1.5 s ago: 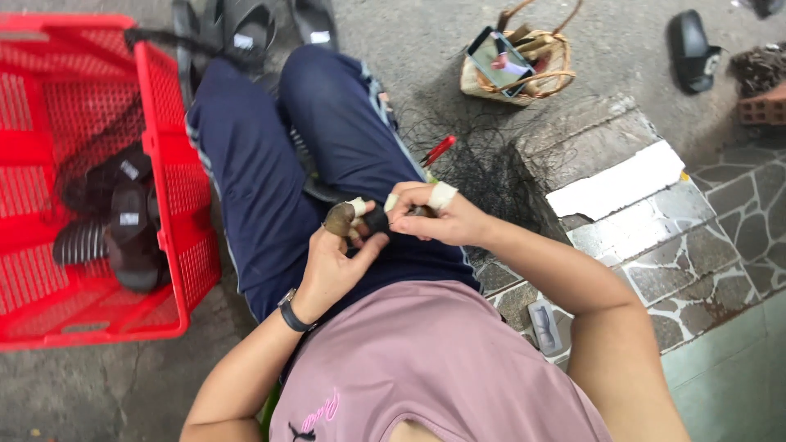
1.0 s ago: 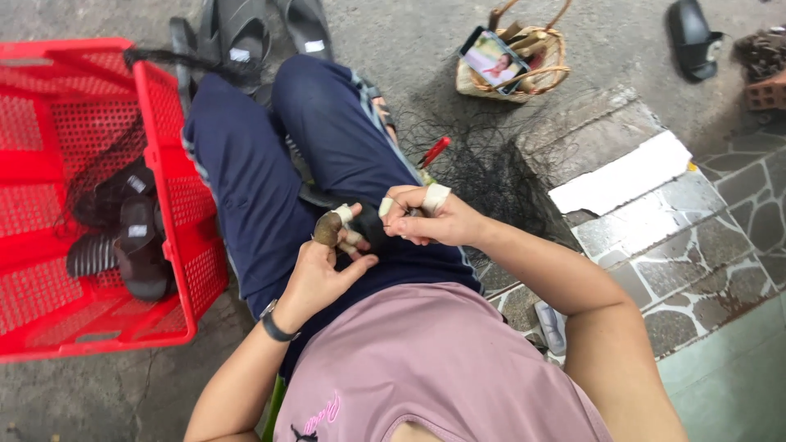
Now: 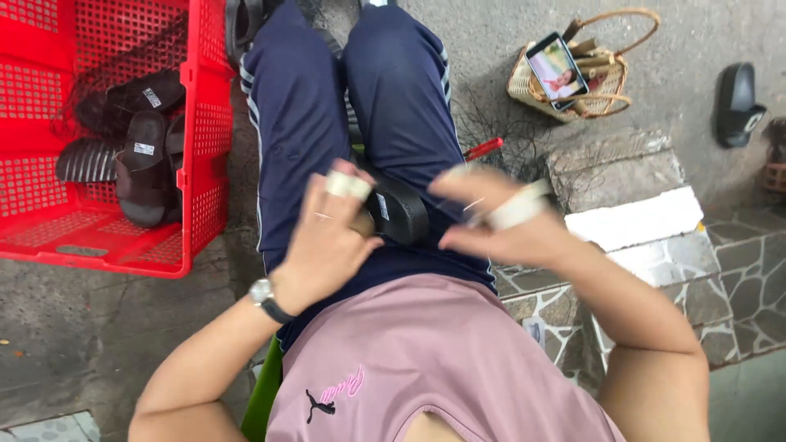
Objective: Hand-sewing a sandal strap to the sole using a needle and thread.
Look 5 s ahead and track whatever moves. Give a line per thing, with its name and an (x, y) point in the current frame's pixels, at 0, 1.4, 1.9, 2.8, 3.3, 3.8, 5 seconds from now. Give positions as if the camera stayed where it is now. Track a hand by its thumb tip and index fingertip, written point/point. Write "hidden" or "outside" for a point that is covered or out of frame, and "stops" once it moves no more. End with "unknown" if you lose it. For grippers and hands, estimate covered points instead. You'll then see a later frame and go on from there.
black flip-flop sandal: (383, 199) (368, 186) (364, 181) (385, 177) (383, 188) (387, 176) (387, 189)
wooden-handled sewing awl: (476, 219) (421, 216) (432, 223) (435, 222) (420, 230) (448, 224) (443, 239)
left hand: (370, 231)/(356, 215) (408, 248)/(387, 209) (432, 248)/(416, 205) (412, 234)/(394, 231) (395, 237)/(398, 228) (423, 246)/(413, 211) (230, 188)/(222, 165)
right hand: (470, 230)/(460, 190) (436, 211)/(407, 205) (444, 218)/(432, 210) (433, 232)/(430, 212) (423, 239)/(420, 223) (446, 239)/(426, 222) (768, 192)/(755, 188)

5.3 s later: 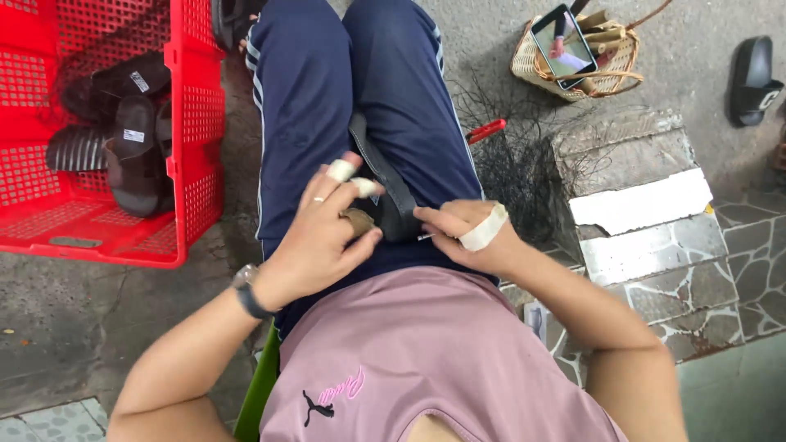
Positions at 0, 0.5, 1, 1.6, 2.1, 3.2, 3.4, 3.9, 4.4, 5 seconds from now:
black flip-flop sandal: (383, 182) (368, 179) (373, 183) (379, 181) (374, 177) (373, 181) (373, 181) (366, 174) (370, 179) (365, 180)
wooden-handled sewing awl: (435, 235) (424, 224) (441, 210) (415, 221) (451, 215) (719, 191) (480, 207) (412, 222) (425, 202) (410, 220)
left hand: (381, 231)/(365, 233) (398, 248)/(386, 240) (324, 222)/(333, 186) (402, 247)/(380, 238) (415, 239)/(412, 208) (216, 172)/(187, 166) (347, 219)/(342, 188) (378, 215)/(370, 212) (299, 201)/(309, 156) (391, 261)/(391, 244)
right hand: (426, 232)/(413, 208) (407, 239)/(387, 213) (438, 221)/(406, 210) (430, 227)/(417, 216) (448, 231)/(425, 213) (741, 168)/(743, 155) (466, 215)/(456, 181) (407, 224)/(388, 211) (429, 210)/(406, 208) (415, 228)/(407, 215)

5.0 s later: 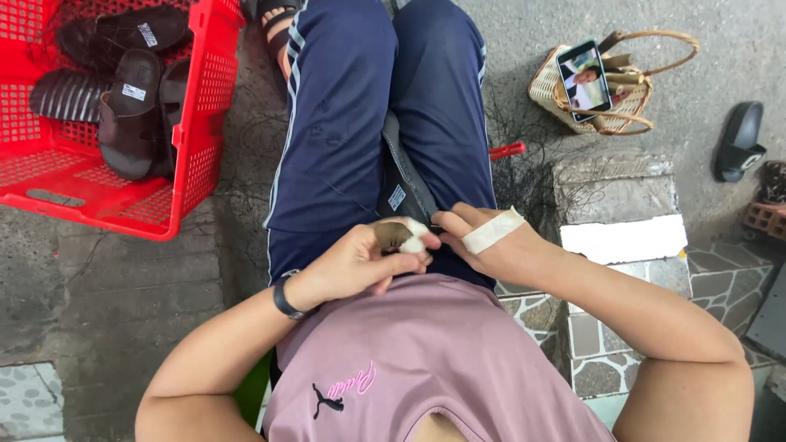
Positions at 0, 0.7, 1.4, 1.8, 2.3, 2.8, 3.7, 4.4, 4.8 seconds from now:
black flip-flop sandal: (404, 182) (411, 173) (410, 183) (408, 166) (406, 180) (402, 180) (403, 122) (420, 119) (416, 123)
wooden-handled sewing awl: (440, 228) (463, 227) (737, 191) (457, 231) (437, 232) (443, 211) (429, 218) (484, 228) (460, 242)
left hand: (425, 266)/(424, 249) (437, 240)/(421, 199) (229, 148)/(212, 132) (413, 239)/(408, 247) (382, 243)/(371, 232) (420, 251)/(403, 207) (422, 237)/(398, 222) (455, 253)/(451, 216) (414, 244)/(409, 211)
right hand: (443, 237)/(437, 223) (474, 248)/(465, 223) (761, 169)/(764, 151) (448, 218)/(431, 207) (439, 237)/(420, 212) (454, 216)/(431, 217) (438, 226)/(433, 220) (479, 249)/(449, 221) (439, 248)/(433, 246)

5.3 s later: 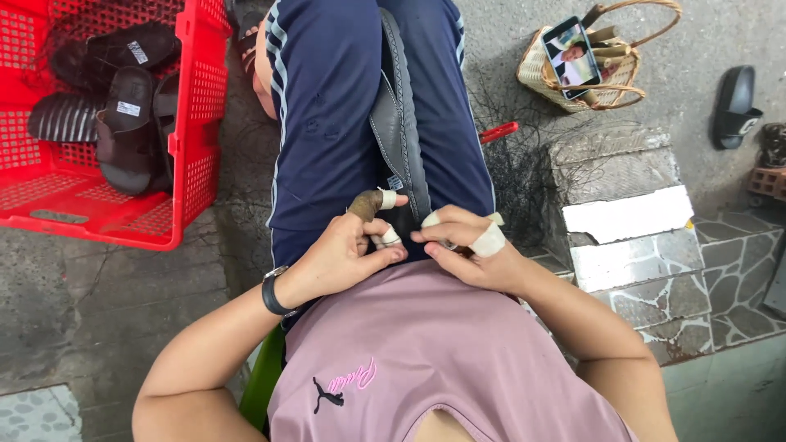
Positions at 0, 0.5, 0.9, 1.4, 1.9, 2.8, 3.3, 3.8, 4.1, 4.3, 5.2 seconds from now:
wooden-handled sewing awl: (447, 243) (717, 194) (434, 236) (433, 232) (443, 213) (432, 216) (458, 232) (454, 232) (451, 233) (449, 233) (442, 209)
left hand: (402, 256)/(404, 203) (229, 174)/(200, 182) (388, 246)/(385, 254) (346, 216)/(337, 222) (416, 236)/(398, 187) (402, 239)/(399, 208) (420, 240)/(407, 206) (334, 198)/(312, 204) (322, 183)/(326, 140) (400, 243)/(393, 245) (333, 209)/(340, 178)
right hand: (426, 245)/(420, 244) (715, 186)/(699, 178) (429, 216)/(403, 206) (432, 237)/(415, 215) (442, 220)/(419, 209) (435, 232)/(422, 212) (445, 243)/(445, 236) (617, 202)/(600, 205) (521, 189)/(530, 200) (446, 215)/(420, 205) (445, 219)/(420, 208)

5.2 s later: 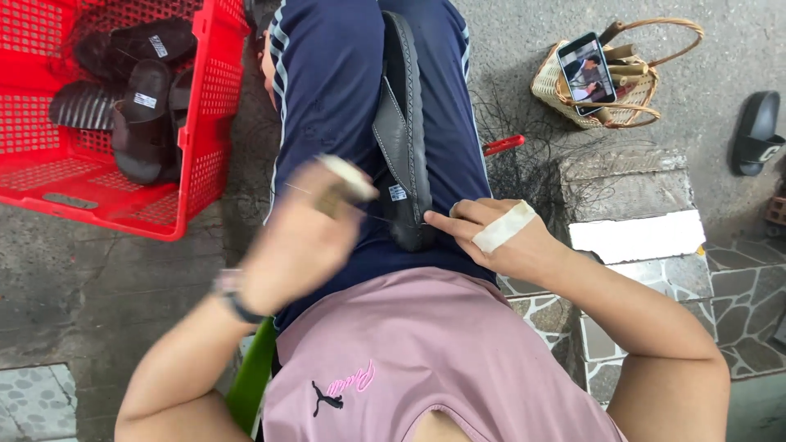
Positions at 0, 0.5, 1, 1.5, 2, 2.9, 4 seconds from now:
wooden-handled sewing awl: (453, 215) (429, 223) (480, 224) (448, 241) (649, 167) (448, 225) (423, 215)
left hand: (345, 211)/(353, 180) (424, 245)/(401, 238) (432, 234)/(428, 220) (402, 261)/(406, 220) (249, 151)/(237, 129) (362, 148)/(381, 155) (422, 251)/(405, 244)
right hand: (455, 225)/(431, 213) (437, 231)/(437, 221) (485, 242)/(451, 223) (425, 249)/(417, 249) (603, 152)/(614, 140) (435, 214)/(413, 194) (439, 222)/(427, 210)

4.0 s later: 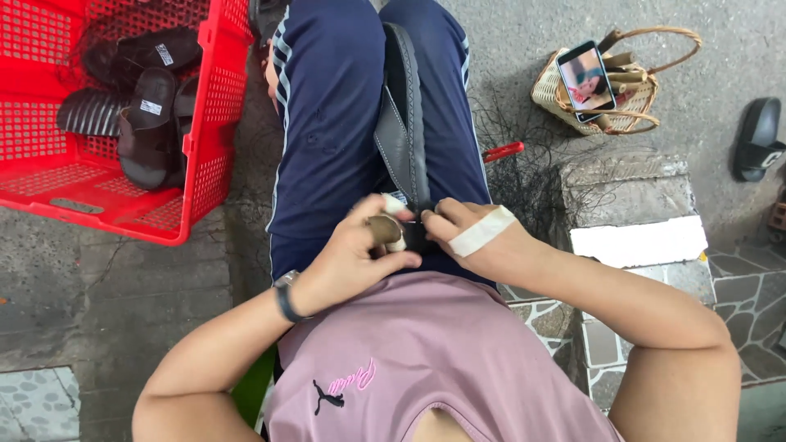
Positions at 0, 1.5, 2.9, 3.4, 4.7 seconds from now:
black flip-flop sandal: (400, 133) (390, 133) (368, 155) (363, 159) (373, 154)
wooden-handled sewing awl: (420, 221) (439, 236) (407, 248) (392, 257) (416, 239)
left hand: (419, 255)/(402, 249) (134, 153)/(108, 102) (380, 280)/(368, 228) (382, 289)/(366, 251) (369, 249)/(363, 232)
right hand: (436, 228)/(424, 216) (436, 207)/(417, 191) (404, 258)/(383, 228) (397, 264)/(379, 238) (423, 252)/(400, 233)

